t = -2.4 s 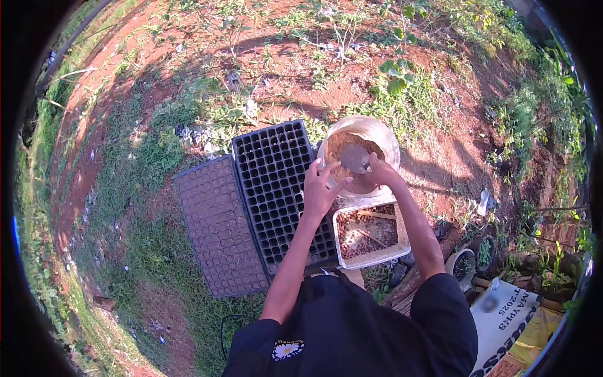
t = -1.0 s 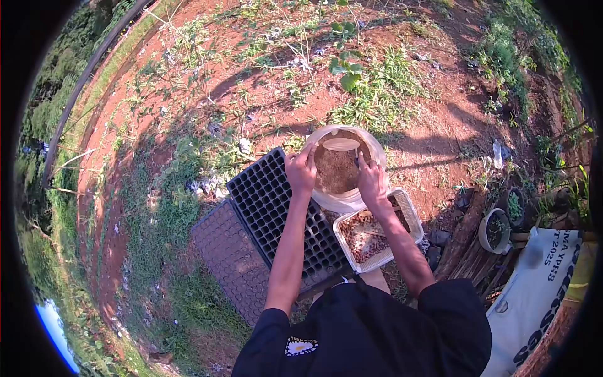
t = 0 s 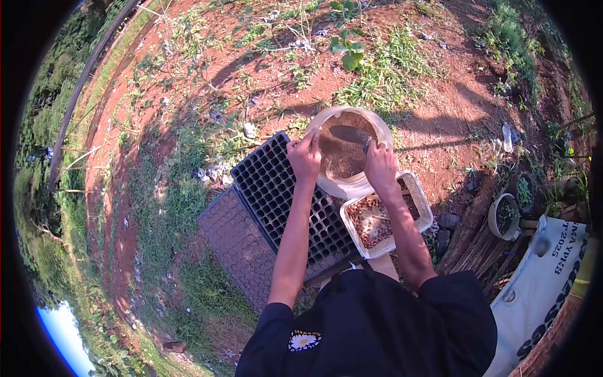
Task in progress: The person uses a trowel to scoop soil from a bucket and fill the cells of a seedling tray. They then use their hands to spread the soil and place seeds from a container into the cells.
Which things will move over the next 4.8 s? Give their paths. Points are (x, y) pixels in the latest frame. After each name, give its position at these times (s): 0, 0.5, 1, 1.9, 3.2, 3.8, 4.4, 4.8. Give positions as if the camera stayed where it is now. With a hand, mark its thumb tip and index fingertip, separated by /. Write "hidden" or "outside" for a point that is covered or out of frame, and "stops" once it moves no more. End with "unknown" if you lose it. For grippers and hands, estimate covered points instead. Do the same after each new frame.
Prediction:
metal hand trowel: (352, 136) (361, 152) (347, 158) (346, 166) (358, 149) (354, 146) (349, 143) (349, 153)
round white soil bucket: (349, 151) (350, 151) (349, 150) (349, 149) (342, 138) stops
left hand: (316, 136)/(314, 130) (320, 134)/(319, 127) (318, 133)/(317, 126) (317, 130)/(315, 125) (299, 133)/(297, 133) (275, 228)/(277, 219) (289, 274)/(290, 266) (284, 275)/(285, 266)
right hand: (367, 158)/(370, 149) (389, 163)/(382, 149) (380, 163)/(367, 153) (365, 168)/(366, 165) (372, 163)/(382, 150) (369, 163)/(377, 153) (366, 166)/(374, 155) (370, 183)/(381, 169)

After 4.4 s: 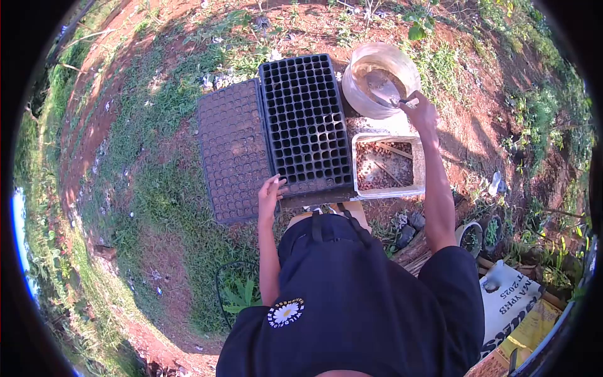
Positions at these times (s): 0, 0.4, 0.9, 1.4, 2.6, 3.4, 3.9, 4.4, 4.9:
metal hand trowel: (384, 90) (388, 91) (344, 185) (338, 199) (351, 176) (381, 87) stops
short wooden stick: (386, 172) (386, 172) (386, 172) (386, 172) (386, 172) (386, 172) (382, 165) (329, 191) (328, 190)
left hand: (276, 180)/(279, 175) (272, 178)/(275, 171) (313, 180)/(312, 171) (320, 193)/(318, 184) (300, 182)/(303, 177) (298, 187)/(301, 183) (306, 190)/(308, 184) (313, 198)/(311, 175) (308, 199)/(310, 177)
right hand: (399, 106)/(408, 102) (408, 111)/(420, 106) (362, 202)/(372, 193) (353, 214)/(363, 207) (369, 198)/(380, 188) (386, 153)/(399, 146) (386, 171)/(390, 166) (333, 202)/(332, 197) (332, 197)/(335, 196)

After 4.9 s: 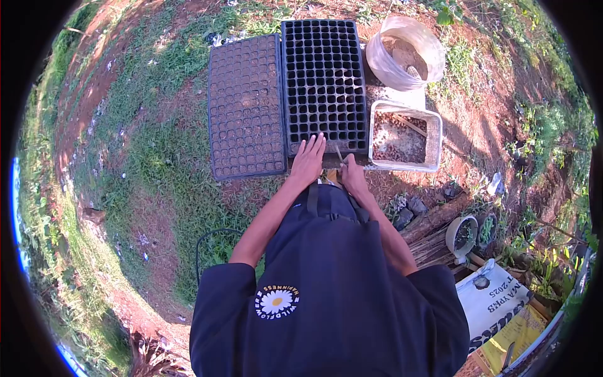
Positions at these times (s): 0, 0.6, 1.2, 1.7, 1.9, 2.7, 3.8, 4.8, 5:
short wooden stick: (340, 155) (348, 154) (341, 154) (351, 154) (343, 156) (406, 163) (446, 138) (364, 161) (360, 164)
left hand: (317, 161)/(323, 138) (316, 159)/(323, 139) (317, 161)/(323, 139) (317, 161)/(323, 139) (316, 160)/(323, 139) (322, 164)/(322, 145) (324, 161)/(323, 146) (331, 164)/(337, 144) (333, 162)/(340, 146)
right hand: (343, 163)/(346, 163) (349, 162)/(352, 161) (344, 162)/(346, 160) (351, 163)/(355, 161) (346, 165)/(349, 162) (395, 162)/(402, 171) (438, 146)/(444, 134) (363, 167)/(364, 161) (358, 168)/(358, 161)

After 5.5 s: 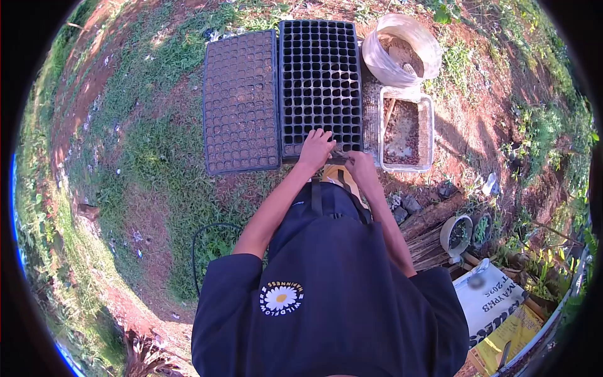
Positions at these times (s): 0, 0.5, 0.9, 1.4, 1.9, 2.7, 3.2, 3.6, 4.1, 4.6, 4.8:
short wooden stick: (343, 156) (338, 155) (340, 154) (339, 155) (339, 154) (342, 153) (348, 148) (341, 143) (349, 133) stops
left hand: (328, 159)/(334, 143) (328, 158)/(333, 143) (328, 153)/(333, 144) (328, 158)/(335, 142) (328, 157)/(335, 142) (327, 158)/(334, 143) (328, 158)/(334, 142) (329, 157)/(335, 130) (329, 157)/(334, 132) (329, 158)/(334, 127) (329, 158)/(335, 127)
right hand: (348, 162)/(346, 155) (345, 161)/(346, 159) (344, 158)/(344, 156) (346, 160)/(345, 157) (345, 159)/(344, 156) (349, 158)/(349, 155) (353, 153)/(354, 149) (349, 145)/(351, 140) (405, 132)/(406, 130) (393, 130)/(396, 129) (391, 129)/(394, 129)

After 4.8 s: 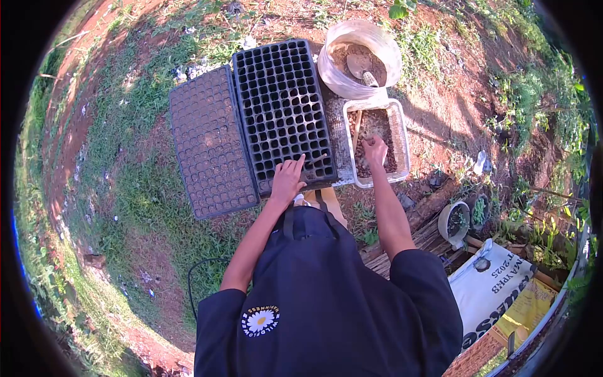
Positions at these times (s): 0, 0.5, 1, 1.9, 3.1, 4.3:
left hand: (304, 186)/(303, 155) (303, 185)/(302, 155) (303, 190)/(308, 169) (304, 196)/(315, 178) unknown
right hand: (363, 140)/(366, 139) (364, 143)/(368, 143) (327, 178)/(324, 171) (315, 177)/(318, 174) (314, 178)/(313, 173) (313, 183)/(309, 174)

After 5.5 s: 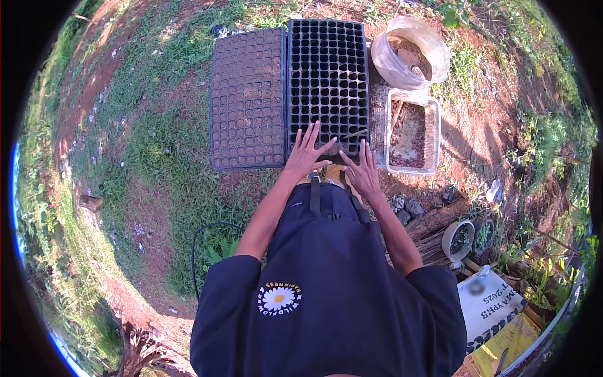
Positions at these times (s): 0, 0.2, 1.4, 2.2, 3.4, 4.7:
short wooden stick: (356, 133) (356, 133) (356, 133) (360, 132) (414, 126) (427, 117)
right hand: (345, 168)/(342, 151) (346, 164)/(344, 147) (345, 162)/(347, 144) (360, 138)/(368, 126) (415, 135)/(417, 135) (431, 61)/(431, 64)

